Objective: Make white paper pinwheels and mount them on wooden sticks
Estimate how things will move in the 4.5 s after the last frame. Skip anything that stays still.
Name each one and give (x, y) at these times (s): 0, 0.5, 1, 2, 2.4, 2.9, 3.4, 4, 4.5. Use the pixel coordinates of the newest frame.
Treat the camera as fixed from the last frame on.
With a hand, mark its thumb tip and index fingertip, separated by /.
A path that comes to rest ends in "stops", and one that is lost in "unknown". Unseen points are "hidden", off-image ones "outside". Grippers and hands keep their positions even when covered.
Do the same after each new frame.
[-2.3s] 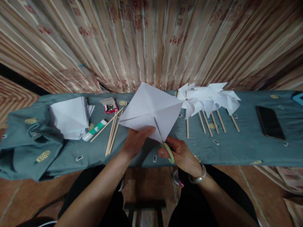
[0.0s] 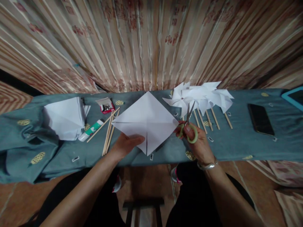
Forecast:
creased white paper square: (147, 122) (156, 135) (159, 108) (126, 99) (132, 100) (134, 102) (132, 103) (131, 102) (136, 106)
green-handled scissors: (187, 122) (179, 126) (183, 115) (156, 141) (155, 141) stops
left hand: (146, 139)/(142, 131) (151, 149)/(148, 144) (150, 131)/(149, 129) (134, 115)/(129, 107) (140, 118)/(133, 110) (141, 120)/(135, 112) (139, 120)/(134, 115) (138, 120)/(134, 113) (141, 122)/(136, 116)
right hand: (183, 126)/(176, 125) (169, 137)/(171, 132) (170, 119)/(176, 119) (155, 155)/(148, 147) (153, 154)/(148, 149) (152, 154)/(147, 149) (150, 154)/(147, 148) stops

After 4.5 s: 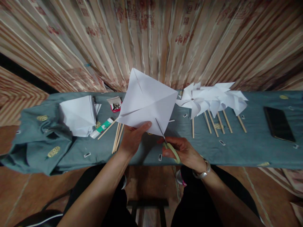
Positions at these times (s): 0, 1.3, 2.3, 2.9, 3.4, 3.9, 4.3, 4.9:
creased white paper square: (149, 105) (152, 108) (153, 110) (153, 109) (154, 110) (149, 109) (152, 111) (153, 111)
left hand: (153, 122)/(147, 115) (156, 126)/(151, 121) (156, 127)/(151, 123) (155, 126)/(151, 122) (155, 127)/(152, 124) (154, 125)/(150, 126) (156, 126)/(152, 124) (156, 127)/(152, 121)
right hand: (160, 155)/(157, 148) (160, 155)/(164, 150) (159, 154)/(163, 150) (159, 155)/(165, 151) (158, 154)/(162, 147) (160, 154)/(160, 152) (159, 153)/(164, 152) (159, 151)/(155, 141)

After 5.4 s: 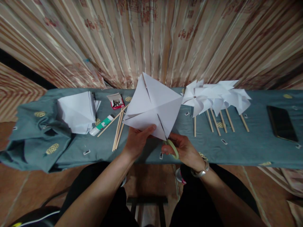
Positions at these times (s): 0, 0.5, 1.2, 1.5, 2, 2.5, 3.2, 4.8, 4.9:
creased white paper square: (154, 108) (154, 108) (143, 106) (156, 116) (169, 133) (174, 121) (160, 108) (143, 99) (144, 100)
green-handled scissors: (167, 139) (167, 139) (180, 136) (201, 122) (198, 122) (205, 114) (190, 107) (167, 138) (166, 138)
left hand: (157, 125)/(153, 117) (157, 125)/(152, 119) (147, 119)/(142, 113) (154, 133)/(150, 124) (160, 144)/(157, 142) (149, 119)/(166, 122) (165, 120)/(160, 115) (147, 112)/(142, 107) (147, 112)/(142, 107)
right hand: (160, 151)/(158, 143) (160, 150)/(159, 145) (180, 148)/(171, 143) (201, 126)/(189, 124) (185, 133)/(183, 128) (192, 116)/(196, 115) (179, 109)/(180, 110) (166, 150)/(158, 145) (164, 151)/(158, 145)

